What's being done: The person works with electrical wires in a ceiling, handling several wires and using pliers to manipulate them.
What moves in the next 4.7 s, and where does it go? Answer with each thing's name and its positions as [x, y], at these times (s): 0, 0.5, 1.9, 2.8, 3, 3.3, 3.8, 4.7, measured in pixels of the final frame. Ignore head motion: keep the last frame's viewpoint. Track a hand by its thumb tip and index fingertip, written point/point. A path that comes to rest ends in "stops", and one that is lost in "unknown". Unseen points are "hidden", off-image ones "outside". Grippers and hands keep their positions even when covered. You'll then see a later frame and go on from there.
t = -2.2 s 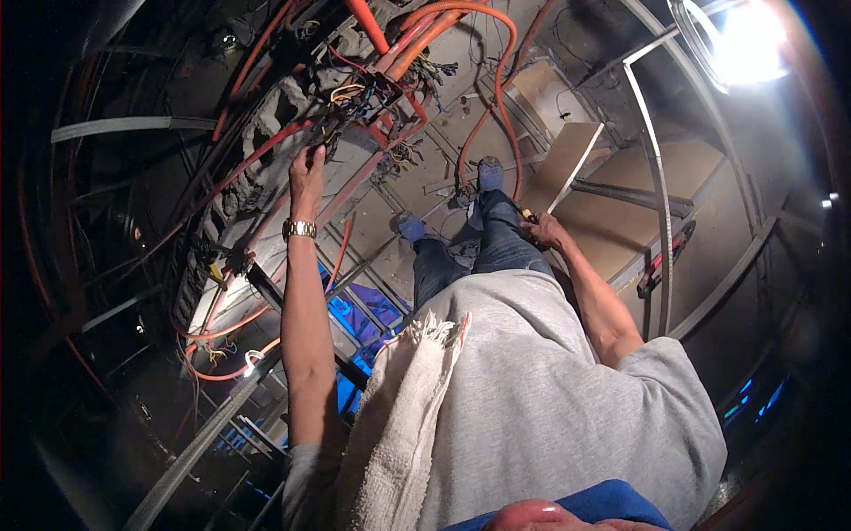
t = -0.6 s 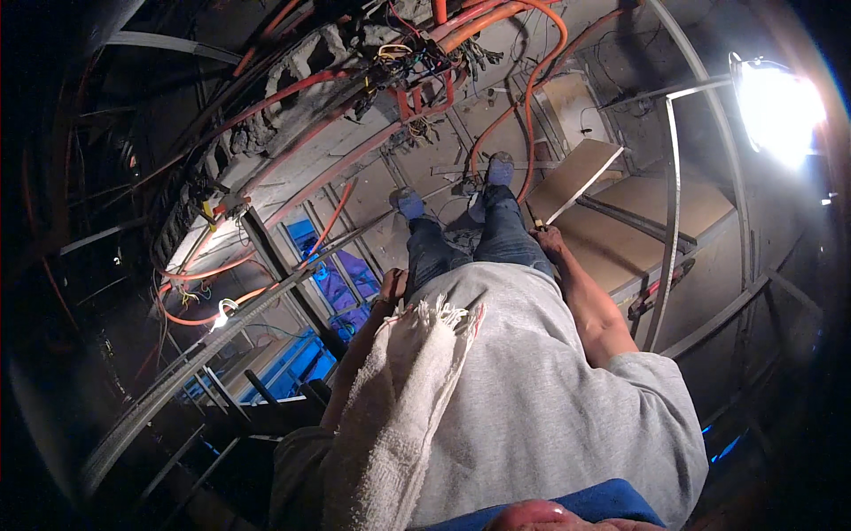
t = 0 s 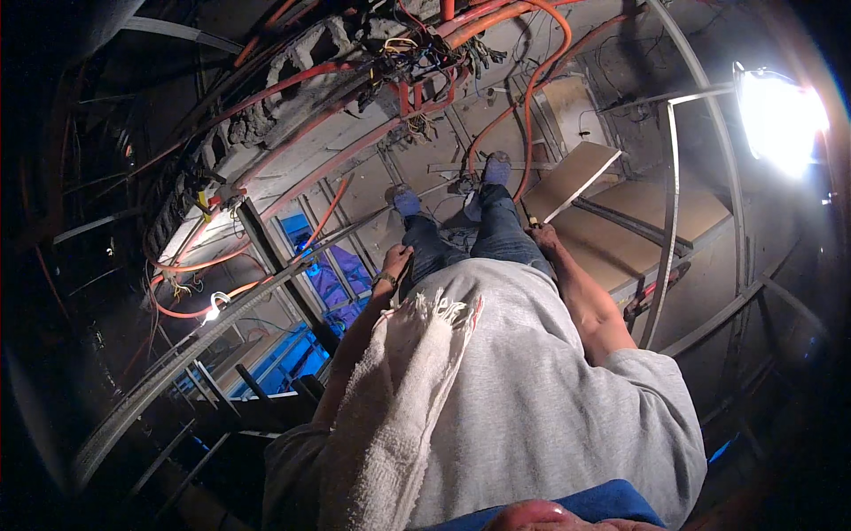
white fringed towel: [402, 402] [402, 402] [381, 343] [593, 451] [643, 409] [558, 430] [519, 437] [635, 402]
left hand: [412, 246]/[405, 253] [411, 250]/[404, 257] [411, 415]/[422, 398] [465, 499]/[494, 491] [478, 522]/[510, 517] [487, 527]/[519, 519] [477, 506]/[517, 493] outside/[560, 529]

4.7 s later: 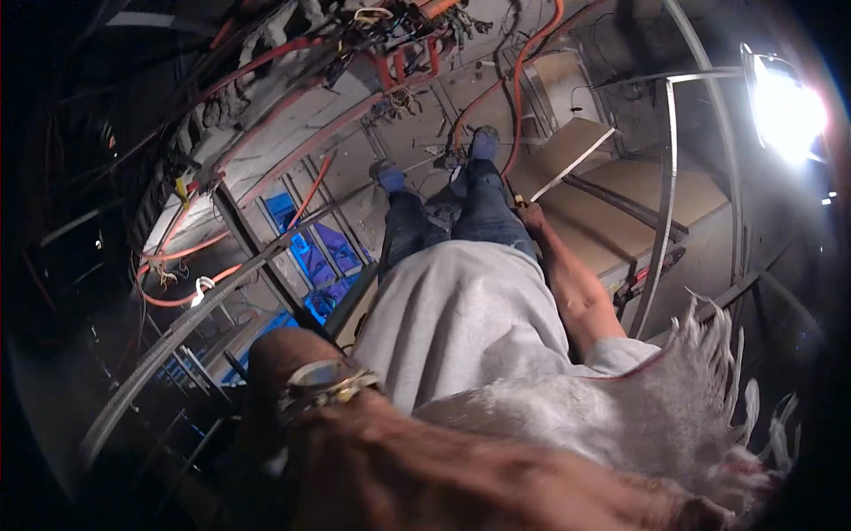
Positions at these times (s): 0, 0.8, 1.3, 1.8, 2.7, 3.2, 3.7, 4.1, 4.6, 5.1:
yellow-handled pliers: [520, 202] [506, 198] [509, 199] [518, 202] [506, 196] [506, 202] [504, 188] [504, 190] [511, 188] [512, 197]
white fringed towel: [612, 418] [340, 370] stops
left hand: outside [416, 258]/[422, 216] [412, 239]/[406, 213] [416, 226]/[414, 201] [419, 224]/[413, 200] [411, 221]/[410, 203] [377, 189]/[374, 180] [377, 202]/[378, 202] [379, 226]/[383, 227] [377, 235]/[380, 236]
right hand: [511, 203]/[516, 204] [497, 204]/[506, 206] [498, 207]/[504, 205] [520, 209]/[523, 209] [493, 202]/[501, 204] [496, 205]/[506, 209] [492, 193]/[498, 200] [493, 194]/[499, 201] [503, 197]/[508, 197] [500, 204]/[507, 206]

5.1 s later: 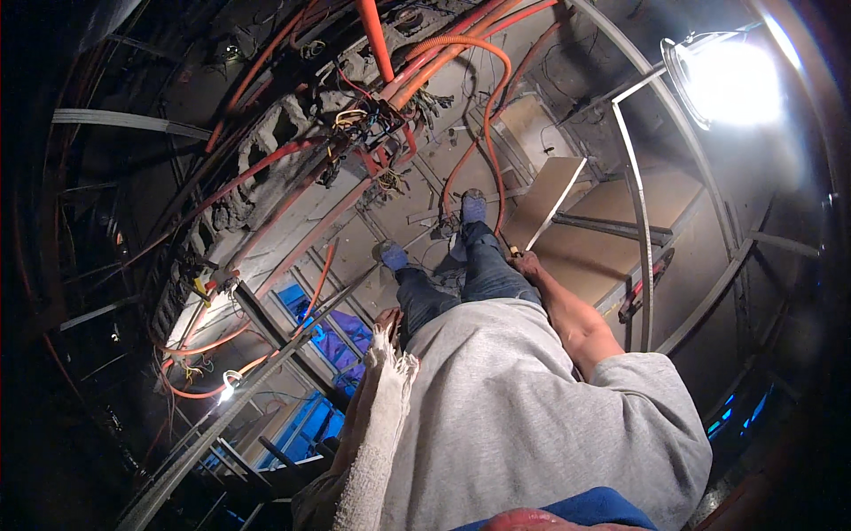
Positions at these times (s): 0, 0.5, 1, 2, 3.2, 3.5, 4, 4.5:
left hand: [396, 309]/[399, 309] [394, 308]/[398, 309] [393, 304]/[399, 301] [394, 306]/[398, 306] [402, 282]/[404, 284] [403, 276]/[404, 278] [402, 277]/[403, 279] [403, 303]/[404, 301]

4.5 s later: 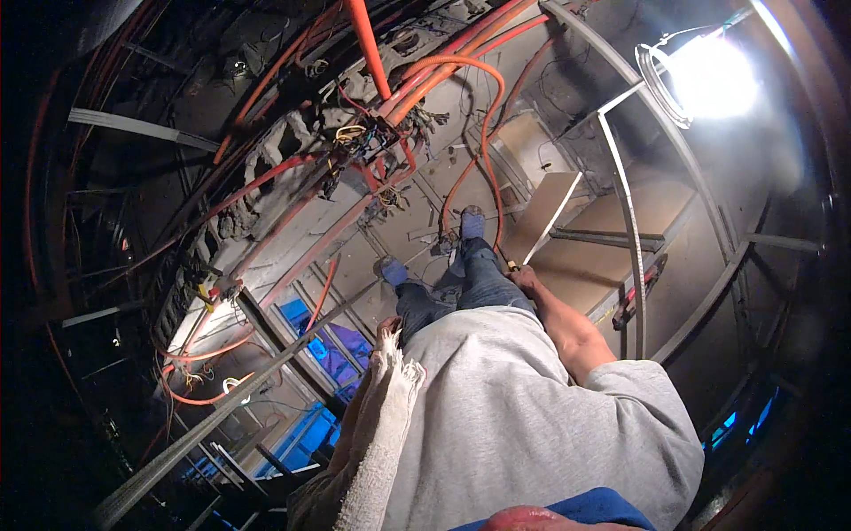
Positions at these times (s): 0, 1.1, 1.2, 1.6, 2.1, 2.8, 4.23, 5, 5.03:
yellow-handled pliers: [512, 265] [505, 265] [503, 266] [504, 266] [504, 265] [501, 264] [504, 257] [477, 233] [472, 228]
left hand: [397, 318]/[399, 316] [315, 187]/[306, 182] [318, 174]/[307, 168] [322, 157]/[318, 157] [319, 150]/[320, 162] [317, 159]/[320, 162] [271, 193]/[269, 193] [278, 159]/[258, 160] [276, 161]/[254, 162]
right hand: [498, 274]/[504, 276] [498, 275]/[503, 273] [496, 275]/[501, 274] [498, 274]/[503, 276] [497, 275]/[501, 276] [495, 272]/[500, 274] [499, 266]/[502, 268] [475, 242]/[477, 245] [469, 237]/[472, 242]

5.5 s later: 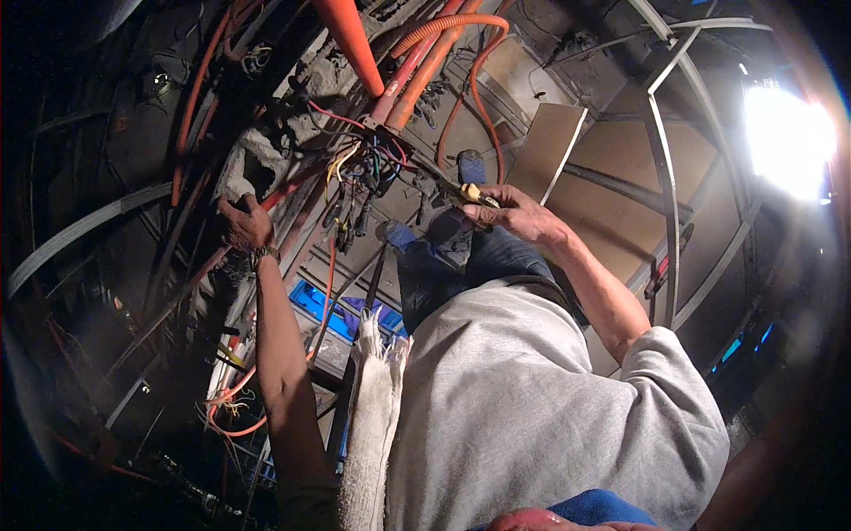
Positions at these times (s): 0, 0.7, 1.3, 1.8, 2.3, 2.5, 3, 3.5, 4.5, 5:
yellow-handled pliers: [468, 192] [453, 181] [460, 186] [459, 184] [466, 189] [454, 187] [461, 190] [454, 205] [448, 207] [455, 204]
right hand: [469, 210]/[470, 214] [459, 180]/[449, 198] [462, 198]/[453, 206] [458, 198]/[461, 206] [465, 201]/[473, 207] [457, 196]/[450, 206] [458, 199]/[471, 218] [448, 224]/[467, 234] [444, 225]/[462, 238] [449, 225]/[459, 233]

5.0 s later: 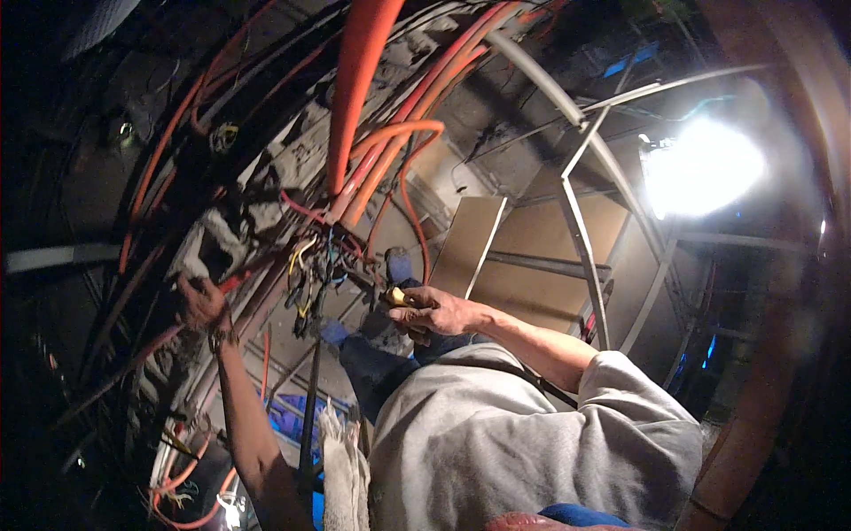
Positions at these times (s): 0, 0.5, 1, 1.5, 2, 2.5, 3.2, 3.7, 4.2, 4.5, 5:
right hand: [392, 315]/[401, 321] [387, 313]/[398, 321] [386, 317]/[390, 320] [394, 305]/[406, 314] [406, 300]/[393, 310] [398, 295]/[404, 308] [398, 300]/[406, 305] [394, 305]/[405, 310] [399, 303]/[410, 309] stops

